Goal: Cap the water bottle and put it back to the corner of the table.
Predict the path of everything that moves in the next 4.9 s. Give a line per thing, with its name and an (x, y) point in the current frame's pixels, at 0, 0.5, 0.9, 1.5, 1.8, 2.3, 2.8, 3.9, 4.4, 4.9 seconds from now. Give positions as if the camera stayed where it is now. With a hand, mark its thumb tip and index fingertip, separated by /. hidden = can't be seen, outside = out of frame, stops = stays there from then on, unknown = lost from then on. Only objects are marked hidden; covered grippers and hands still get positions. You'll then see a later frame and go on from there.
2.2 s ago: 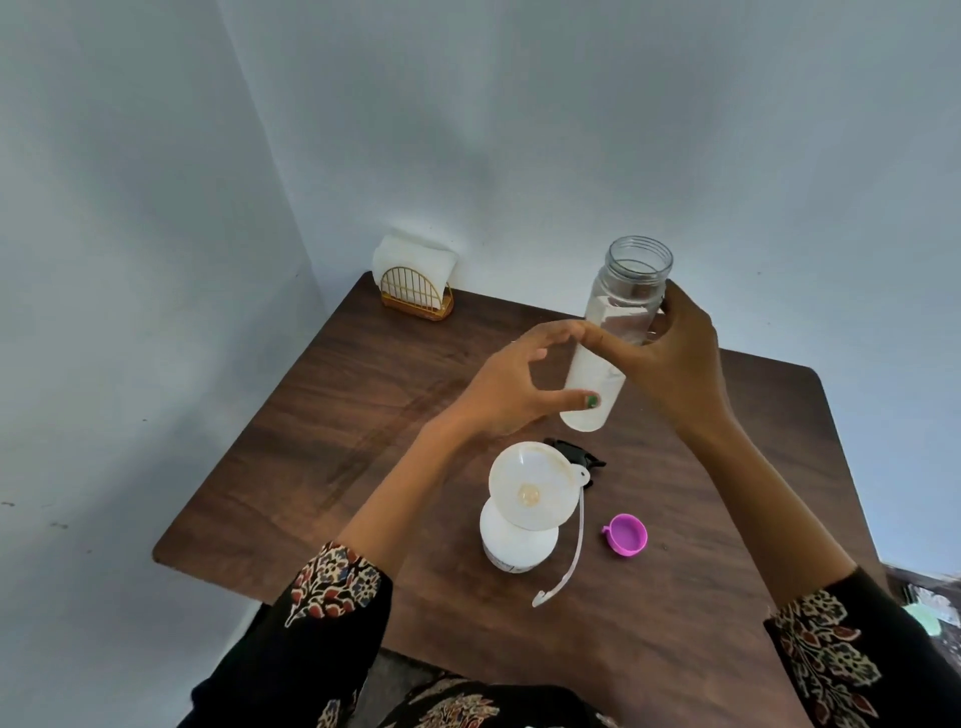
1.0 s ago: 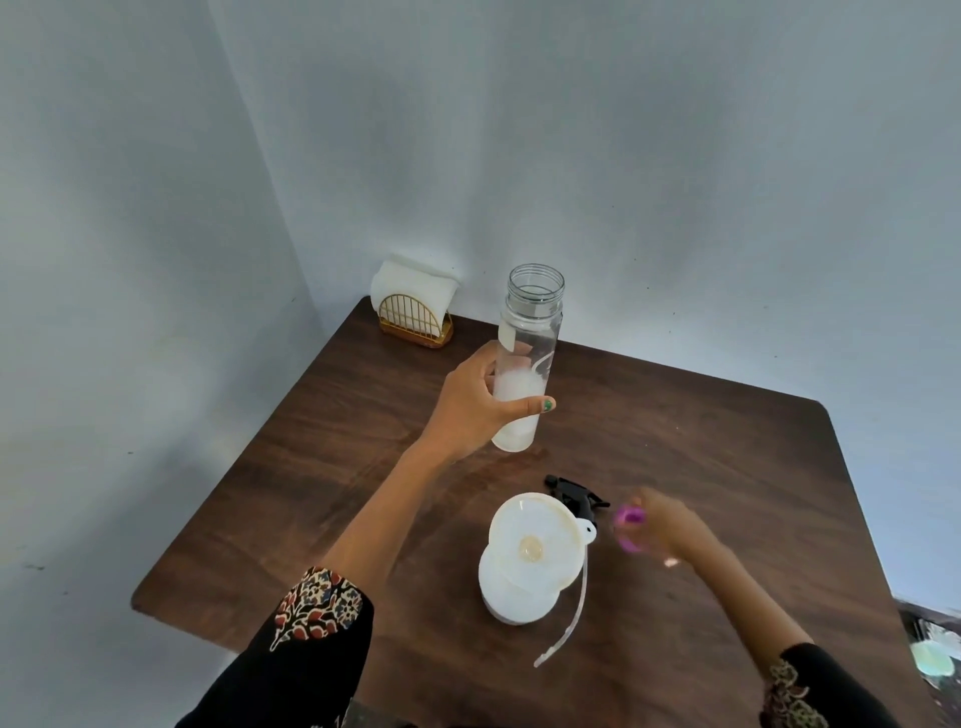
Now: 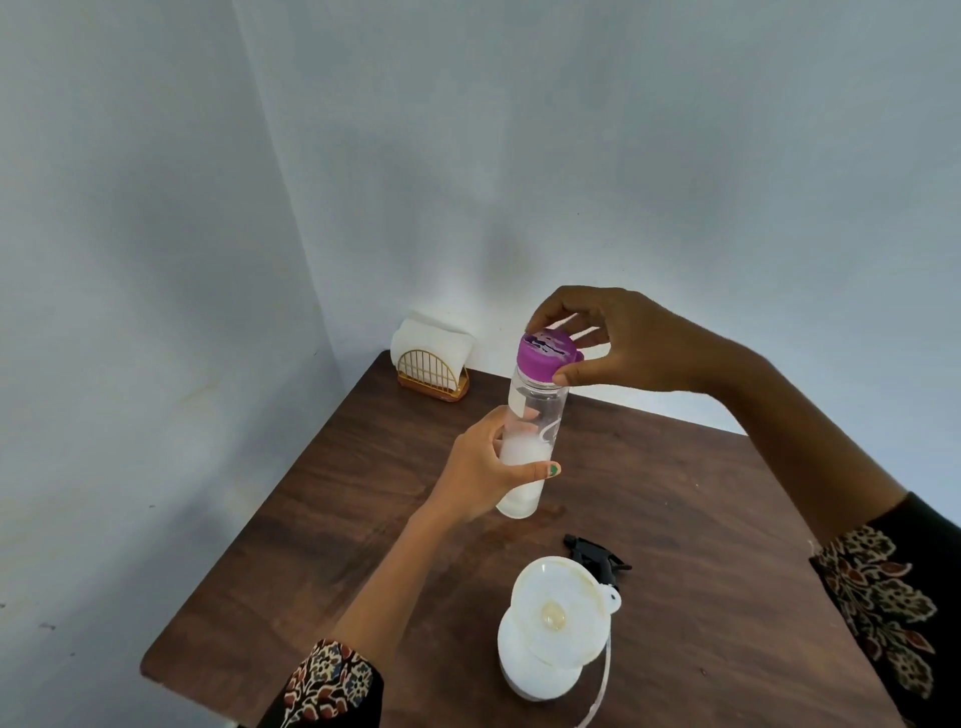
purple bottle cap: (547, 354) (564, 379) (559, 369) (567, 385) (559, 373) (559, 375) (556, 379) (549, 377) (547, 377) (536, 368)
right hand: (546, 383)/(532, 333) (510, 368)/(584, 358) (561, 404)/(523, 366) (514, 348)/(591, 369) (546, 403)/(527, 369) (556, 403)/(523, 382) (560, 395)/(532, 404) (530, 318)/(602, 347) (536, 381)/(530, 364) (533, 394)/(521, 352)

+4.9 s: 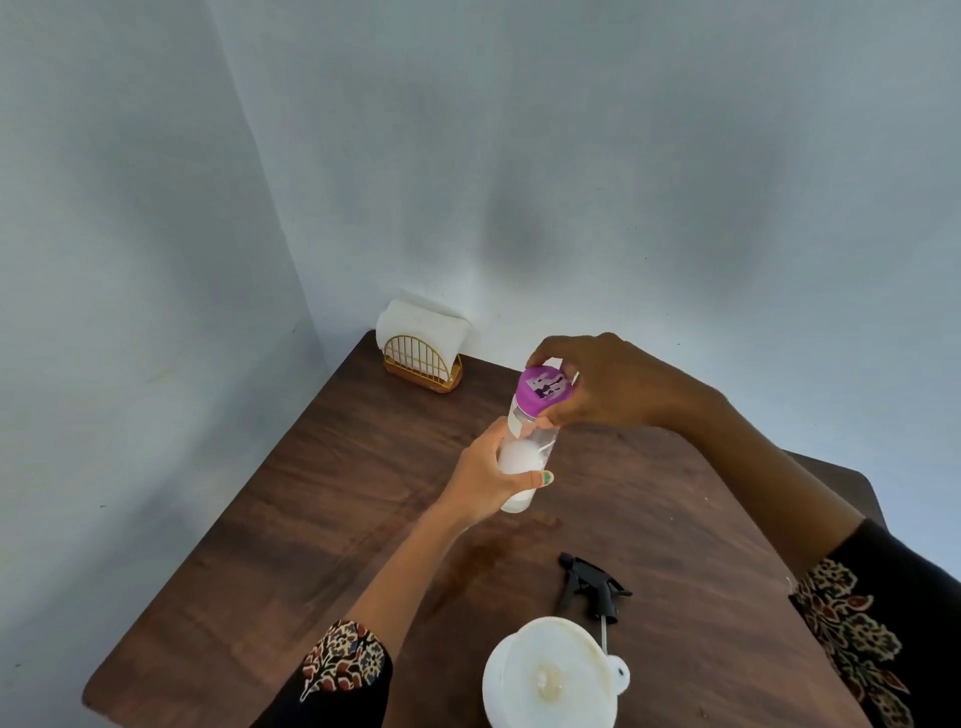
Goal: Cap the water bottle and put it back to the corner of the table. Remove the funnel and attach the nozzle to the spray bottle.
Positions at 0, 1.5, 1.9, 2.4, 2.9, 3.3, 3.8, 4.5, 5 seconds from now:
clear water bottle: (529, 447) (500, 347) stops
purple bottle cap: (544, 389) (507, 306) stops
white plastic funnel: (557, 677) (557, 677) (555, 682) (566, 670) (562, 683) (562, 686) (576, 689) (600, 411) (564, 389)
white spray bottle: (500, 693) (500, 693) (517, 707) (526, 700) (526, 705) (524, 708) (524, 705) (529, 689) (529, 689)
left hand: (552, 472)/(531, 422) (490, 522)/(480, 463) outside/(523, 631) outside/(517, 632) outside/(517, 632) outside/(520, 632) outside/(521, 626) (573, 401)/(579, 394) (559, 401)/(532, 380)
right hand: (538, 419)/(525, 364) (559, 404)/(546, 396) (607, 652)/(576, 624) (603, 646)/(580, 626) (598, 654)/(577, 634) (598, 655)/(578, 640) (621, 656)/(595, 640) (637, 397)/(631, 386) (591, 416)/(592, 378)

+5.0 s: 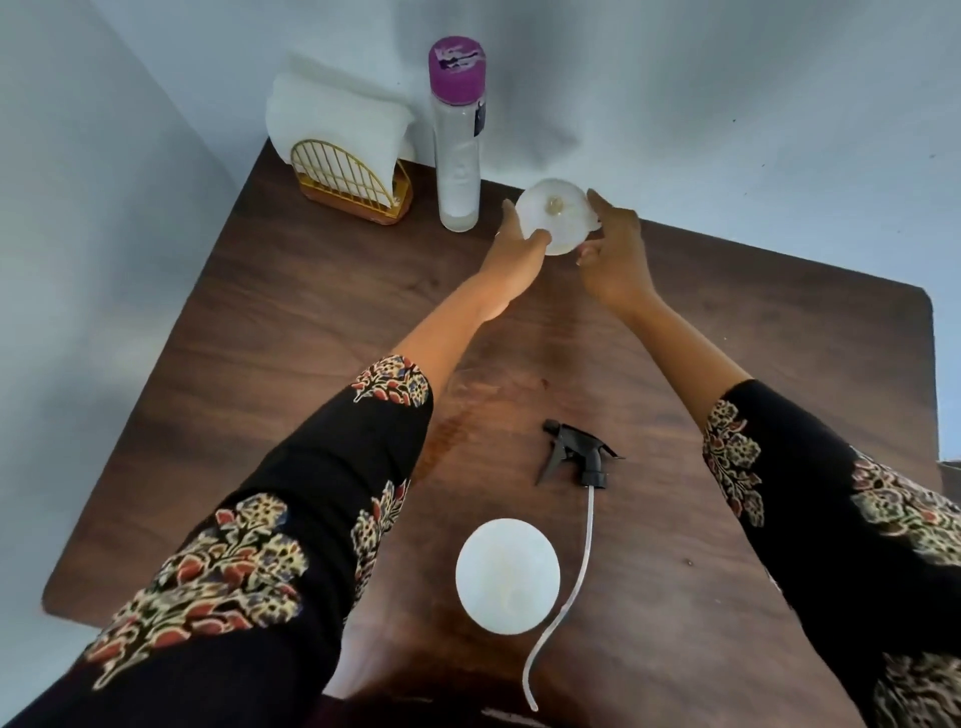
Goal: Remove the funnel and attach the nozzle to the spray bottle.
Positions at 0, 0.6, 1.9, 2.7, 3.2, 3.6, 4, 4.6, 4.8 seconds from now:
white plastic funnel: (554, 216) (557, 226) (560, 339) stops
white spray bottle: (508, 576) (508, 576) (510, 600) outside stops
black spray nozzle with tube: (580, 450) (580, 450) (651, 409) hidden hidden hidden hidden (464, 694) (541, 547)
left hand: (548, 233)/(509, 201) (545, 267)/(497, 220) (473, 582)/(498, 524) (534, 630)/(500, 614) (526, 606)/(517, 607) (532, 603)/(523, 600) (528, 602)/(529, 597) (546, 642)/(554, 620) (599, 694)/(587, 630)
right hand: (593, 251)/(597, 190) (581, 285)/(606, 207) (643, 434)/(670, 424) unknown

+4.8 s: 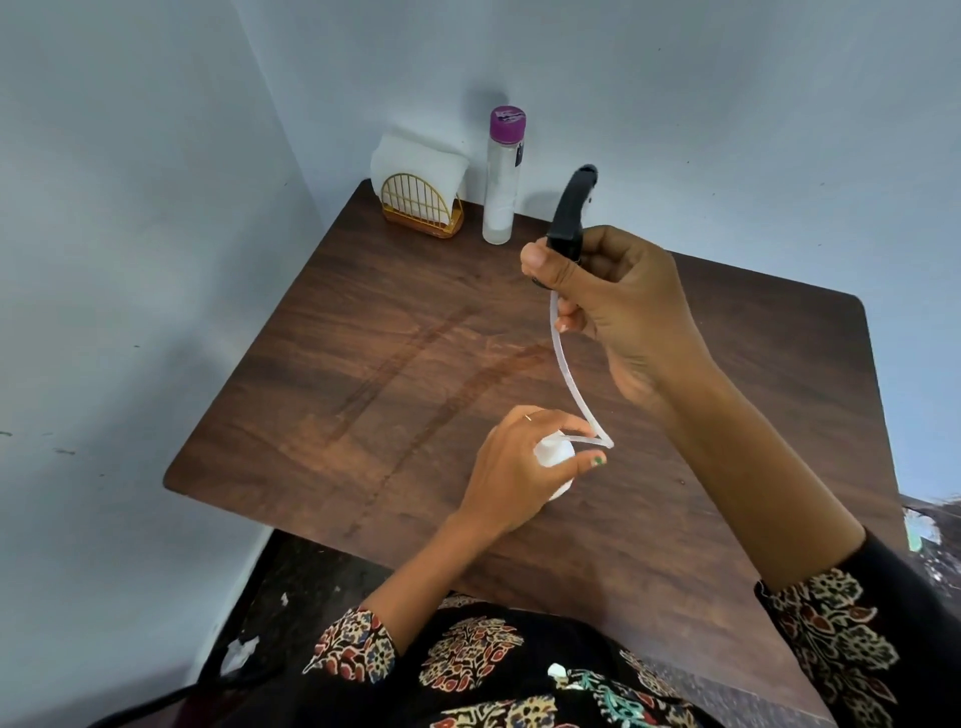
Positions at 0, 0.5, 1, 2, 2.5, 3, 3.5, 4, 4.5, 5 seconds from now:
white spray bottle: (554, 462) (554, 462) (554, 462) (534, 470) (533, 471) (532, 475) (529, 472) (529, 473) (526, 473) (533, 479)
black spray nozzle with tube: (571, 213) (609, 199) (636, 281) (567, 420) (565, 427) (563, 433) (561, 438) (565, 437) (567, 435) (589, 447)
left hand: (603, 451)/(595, 430) (604, 441)/(599, 440) (556, 439)/(557, 422) (547, 458)/(542, 425) (544, 462)/(545, 431) (543, 457)/(551, 416) (539, 469)/(543, 435) (536, 472)/(535, 436) (550, 466)/(541, 433) (569, 482)/(561, 459)
right hand: (527, 253)/(535, 250) (557, 229)/(570, 230) (582, 320)/(588, 297) (526, 445)/(554, 428) (535, 456)/(546, 430) (531, 461)/(546, 431) (528, 464)/(545, 434) (525, 457)/(546, 432) (527, 455)/(553, 437) (538, 434)/(589, 416)

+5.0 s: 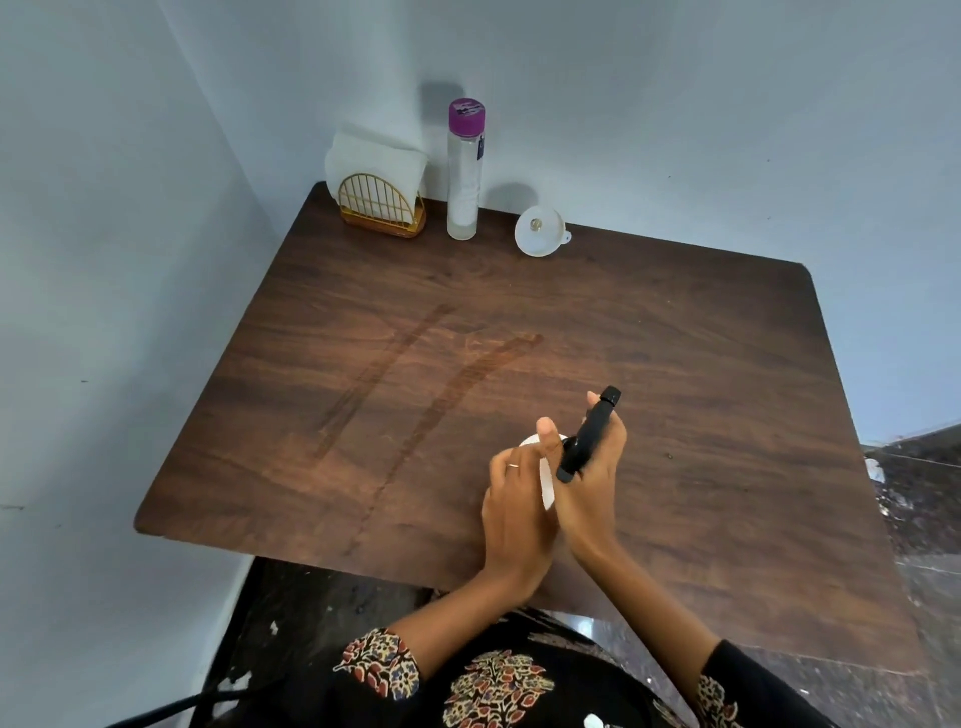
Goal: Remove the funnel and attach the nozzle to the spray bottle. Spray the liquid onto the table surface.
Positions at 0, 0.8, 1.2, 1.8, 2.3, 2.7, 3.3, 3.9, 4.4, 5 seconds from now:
white spray bottle: (545, 473) (847, 567) (881, 605) (865, 612) (856, 606) (837, 607) (829, 576) (786, 429) (692, 309) (653, 249)
black spray nozzle with tube: (589, 434) (891, 465) (866, 486) (842, 491) (852, 485) (834, 488) (853, 464) (851, 340) (722, 235) (672, 192)
left hand: (572, 470)/(559, 448) (885, 619)/(786, 507) (952, 645)/(833, 558) (940, 651)/(817, 570) (891, 650)/(846, 590) (896, 649)/(801, 570) (898, 631)/(804, 537) (869, 473)/(763, 387) (744, 315)/(688, 264) (693, 255)/(643, 214)
right hand: (538, 426)/(584, 403) (899, 467)/(812, 448) (851, 461)/(827, 507) (823, 468)/(801, 508) (836, 465)/(805, 490) (815, 468)/(791, 496) (856, 531)/(844, 481) (843, 404)/(882, 383) (710, 272)/(711, 254) (667, 218)/(668, 203)

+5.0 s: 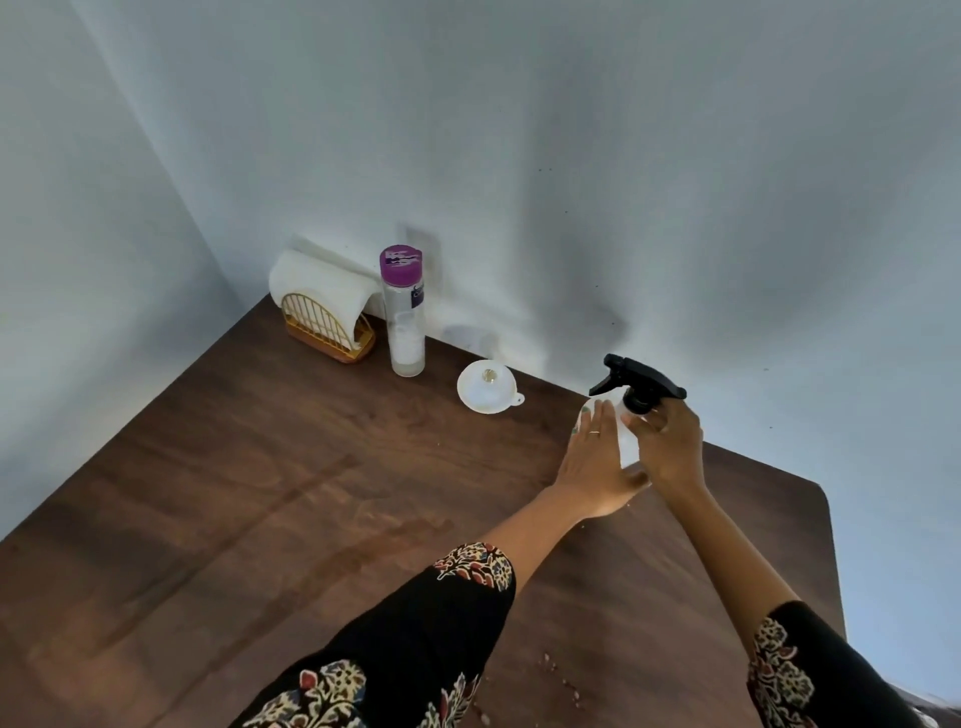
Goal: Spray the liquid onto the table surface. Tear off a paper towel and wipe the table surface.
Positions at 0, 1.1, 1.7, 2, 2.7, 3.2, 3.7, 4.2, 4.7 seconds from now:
white paper towel sheet: hidden hidden hidden hidden (313, 274) (268, 195) (326, 379) (486, 614) outside
left hand: (652, 467)/(603, 398) (422, 480)/(438, 465) (285, 382)/(306, 383) (265, 302)/(272, 301) (294, 254)/(294, 254) (237, 230)/(257, 237) (300, 381)/(318, 380) (465, 617)/(468, 585) outside
right hand: (624, 414)/(631, 395) (526, 506)/(512, 501) (312, 383)/(298, 387) (306, 298)/(317, 285) (328, 264)/(337, 266) (297, 184)/(303, 189) (363, 397)/(370, 404) unknown

